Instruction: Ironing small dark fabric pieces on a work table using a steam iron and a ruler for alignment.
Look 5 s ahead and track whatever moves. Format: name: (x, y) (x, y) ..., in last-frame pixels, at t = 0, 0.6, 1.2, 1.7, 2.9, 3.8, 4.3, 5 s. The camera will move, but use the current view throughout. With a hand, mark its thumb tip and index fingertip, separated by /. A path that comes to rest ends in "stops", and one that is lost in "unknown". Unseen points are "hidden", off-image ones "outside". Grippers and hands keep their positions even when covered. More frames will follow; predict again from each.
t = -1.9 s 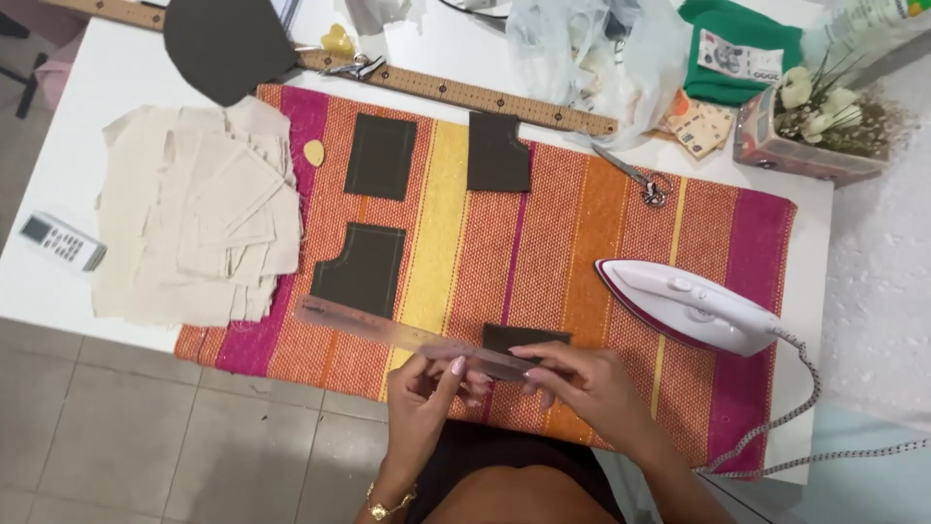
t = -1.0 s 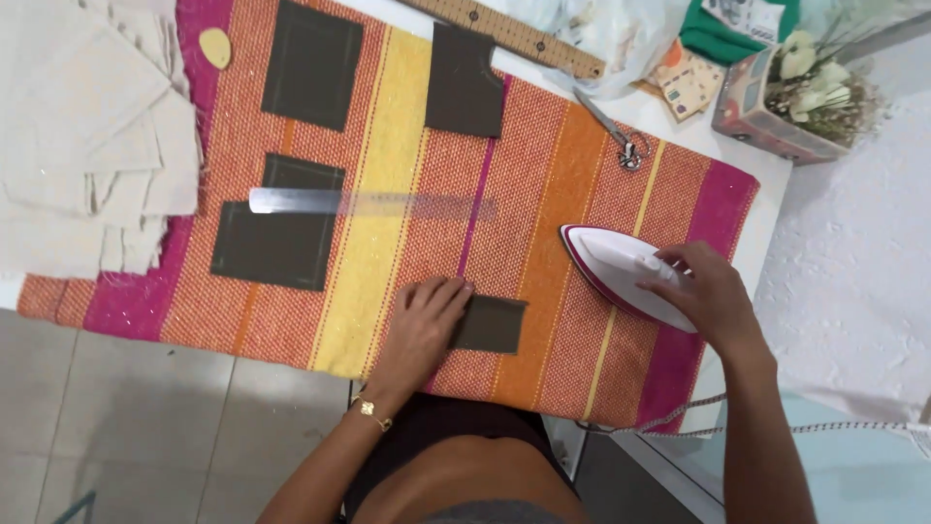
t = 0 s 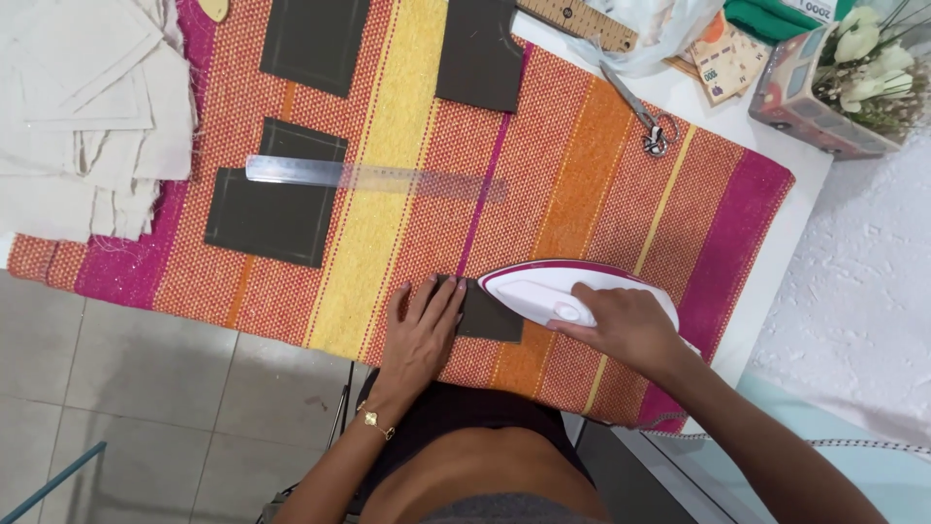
white and magenta steam iron: (576, 297) (518, 284) (540, 293) (557, 300) (629, 332) (667, 309) stops
thin metal ruler: (377, 180) (377, 180) (377, 180) (377, 180) (377, 180) (377, 180) (383, 178) (423, 267)
left hand: (458, 314)/(465, 285) (446, 319)/(420, 293) (440, 317)/(417, 294) (439, 316)/(420, 294) (453, 295)/(449, 269) (458, 361)/(462, 360) (370, 194)/(372, 159) (461, 282)/(461, 301)
right hand: (554, 324)/(581, 313) (491, 309)/(515, 292) (518, 319)/(541, 299) (534, 326)/(557, 307) (615, 340)/(638, 326) (514, 326)/(523, 313) (488, 274)/(490, 243) (492, 303)/(492, 273)

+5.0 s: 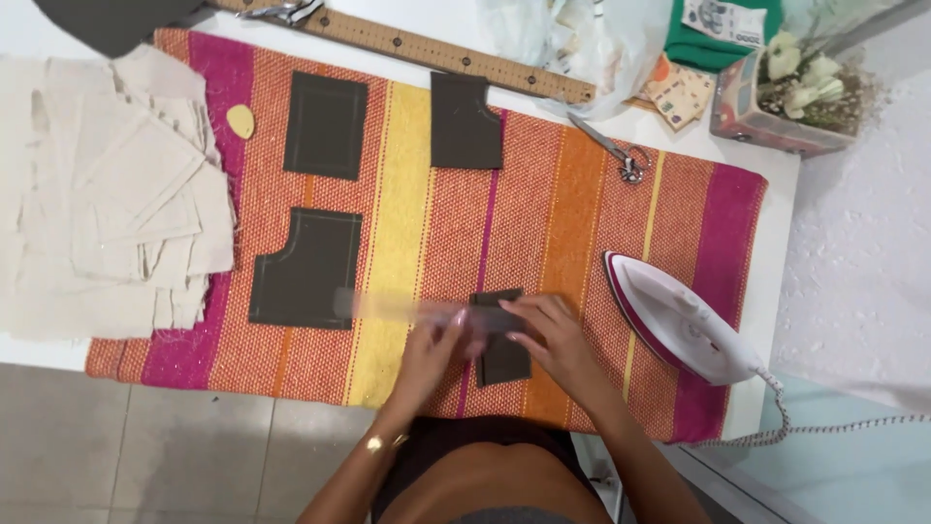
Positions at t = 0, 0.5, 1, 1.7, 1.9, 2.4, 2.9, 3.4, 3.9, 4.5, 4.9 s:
white and magenta steam iron: (678, 319) (678, 319) (678, 319) (678, 319) (678, 319) (678, 319) (670, 296) (547, 276) (528, 275) (519, 278) (521, 278)
thin metal ruler: (444, 313) (470, 325) (474, 319) (465, 325) stops
left hand: (479, 320)/(482, 337) (498, 379)/(494, 335) (500, 376)/(499, 333) (504, 376)/(499, 334) (503, 378)/(502, 334) (502, 380)/(499, 336) (502, 384)/(498, 339) (500, 383)/(497, 340) (501, 383)/(494, 342) (503, 382)/(497, 342) (485, 396)/(487, 378)
right hand: (511, 336)/(506, 308) (516, 313)/(508, 285) (490, 316)/(487, 310) (505, 342)/(493, 330) (510, 348)/(499, 330) (646, 288)/(661, 262) (666, 313)/(687, 299) (540, 307)/(555, 276) (524, 306)/(541, 274) (513, 310)/(530, 278) (515, 313)/(528, 273)

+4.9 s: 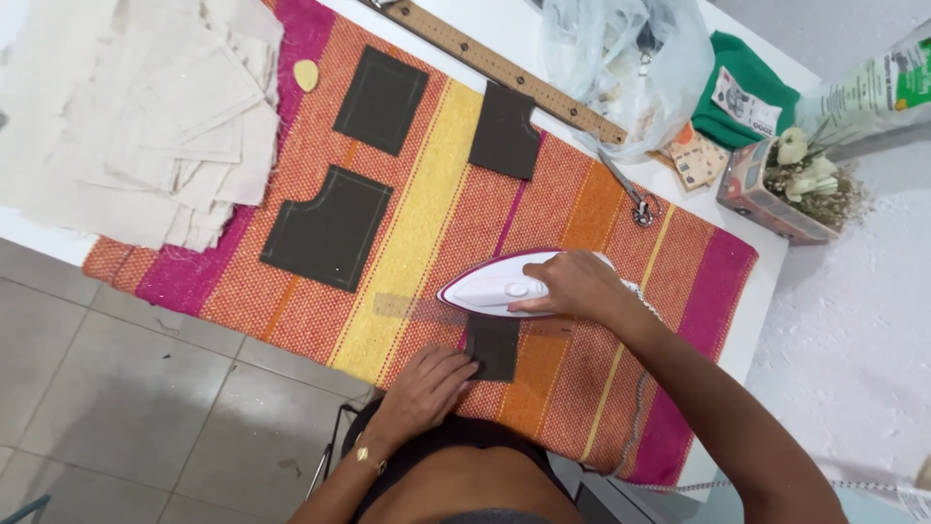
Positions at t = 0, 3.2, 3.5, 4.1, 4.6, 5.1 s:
right hand: (514, 312)/(532, 281) (507, 290)/(519, 253) (506, 289)/(519, 251) (506, 293)/(520, 255) (504, 295)/(519, 263) (512, 289)/(521, 245)

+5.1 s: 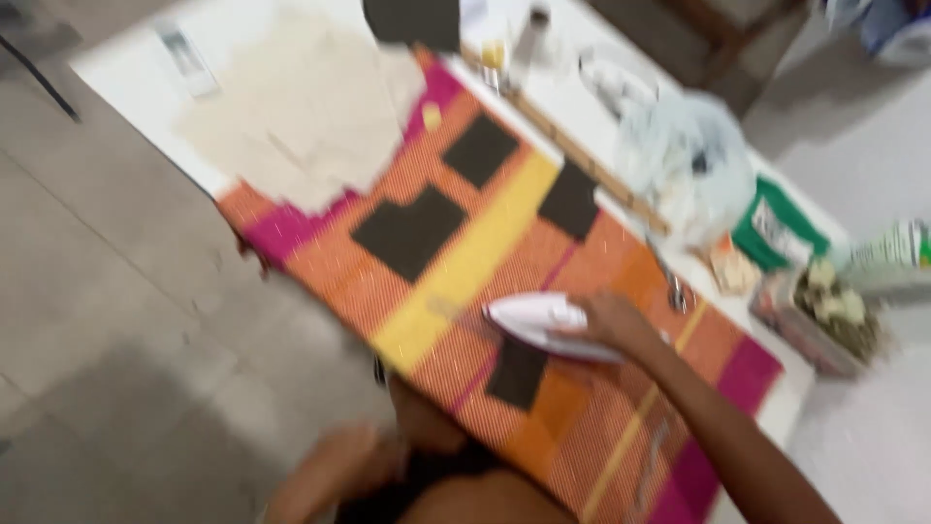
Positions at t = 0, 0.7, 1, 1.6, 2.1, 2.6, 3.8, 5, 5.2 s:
white and magenta steam iron: (556, 326) (563, 335) (563, 336) (592, 317) (618, 324) stops
thin metal ruler: (492, 332) (492, 332) (492, 332) (492, 332) (492, 332) (516, 338) (513, 347) stops
small dark rectangular fabric piece: (518, 373) (518, 373) (518, 373) (518, 373) (540, 360) (538, 361) (528, 372) (526, 373) (530, 380)
left hand: (419, 417)/(397, 418) (498, 372)/(508, 358) (494, 373)/(504, 361) (491, 375)/(506, 358) (522, 356)/(547, 327) (523, 362)/(546, 343) (508, 365)/(522, 356) (530, 384)/(538, 358) (529, 383)/(537, 357)
right hand: (555, 333)/(569, 302) (558, 342)/(576, 321) (559, 346)/(578, 327) (585, 324)/(604, 311) (606, 323)/(628, 302) (556, 389)/(572, 355) (563, 384)/(561, 361) (565, 380)/(557, 361) (609, 341)/(616, 324)

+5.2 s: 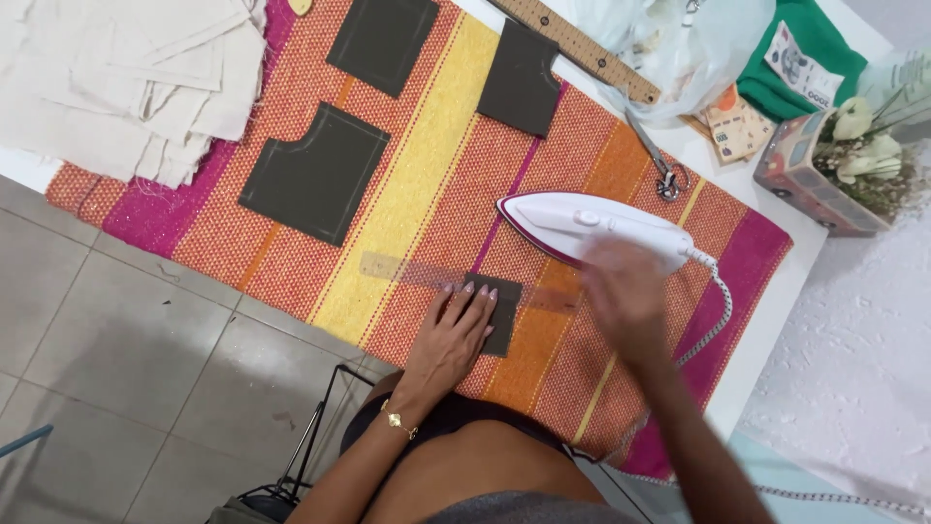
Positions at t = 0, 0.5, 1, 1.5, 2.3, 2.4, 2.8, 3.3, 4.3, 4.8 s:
white and magenta steam iron: (596, 233) (576, 249) (548, 258) (524, 256) stops
left hand: (492, 324)/(496, 294) (491, 328)/(495, 299) (490, 328)/(494, 299) (490, 326)/(493, 298) (490, 328)/(494, 301) (490, 328)/(494, 301) (490, 328)/(494, 302) (490, 329)/(494, 302) (489, 328)/(494, 301) (477, 322)/(474, 293)
right hand: (573, 273)/(579, 251) (571, 255)/(588, 232) (543, 279)/(562, 251) (519, 274)/(539, 245) (515, 272)/(538, 245) stops

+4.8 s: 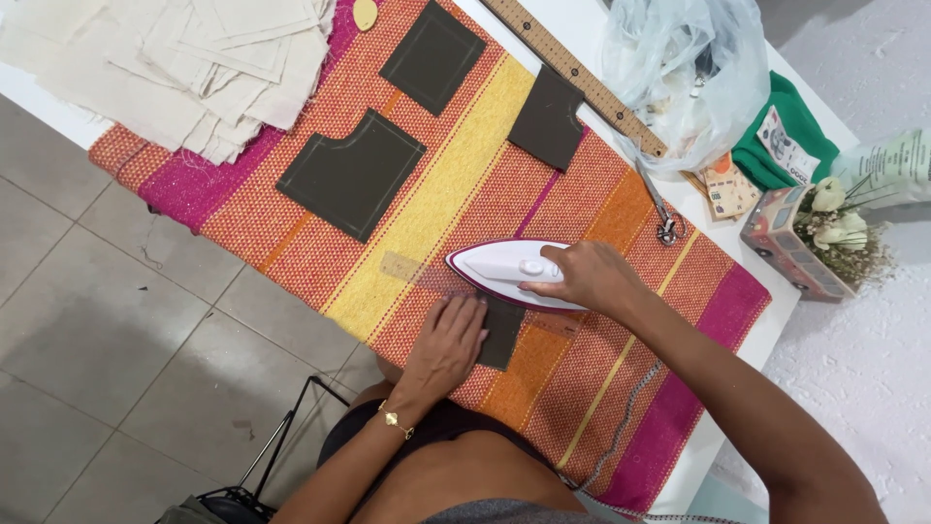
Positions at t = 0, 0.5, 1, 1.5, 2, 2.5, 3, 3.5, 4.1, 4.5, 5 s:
white and magenta steam iron: (528, 274) (529, 276) (533, 282) (534, 286) (531, 286) (537, 285) (545, 287) (535, 280) (607, 312) (694, 351) (710, 348)
left hand: (484, 333)/(484, 305) (475, 327)/(476, 304) (474, 328)/(476, 304) (472, 329)/(476, 305) (472, 329)/(476, 306) (472, 329)/(475, 305) (471, 328)/(474, 305) (472, 329)/(476, 305) (474, 329)/(480, 306) (470, 333)/(484, 308) (455, 315)/(471, 283)
right hand: (526, 286)/(547, 266) (527, 287)/(548, 268) (529, 296)/(550, 277) (531, 300)/(552, 276) (527, 297)/(547, 274) (532, 297)/(553, 275) (539, 299)/(561, 277) (530, 293)/(553, 271) (599, 309)/(623, 307) (697, 334)/(717, 367) (566, 352)/(581, 318)

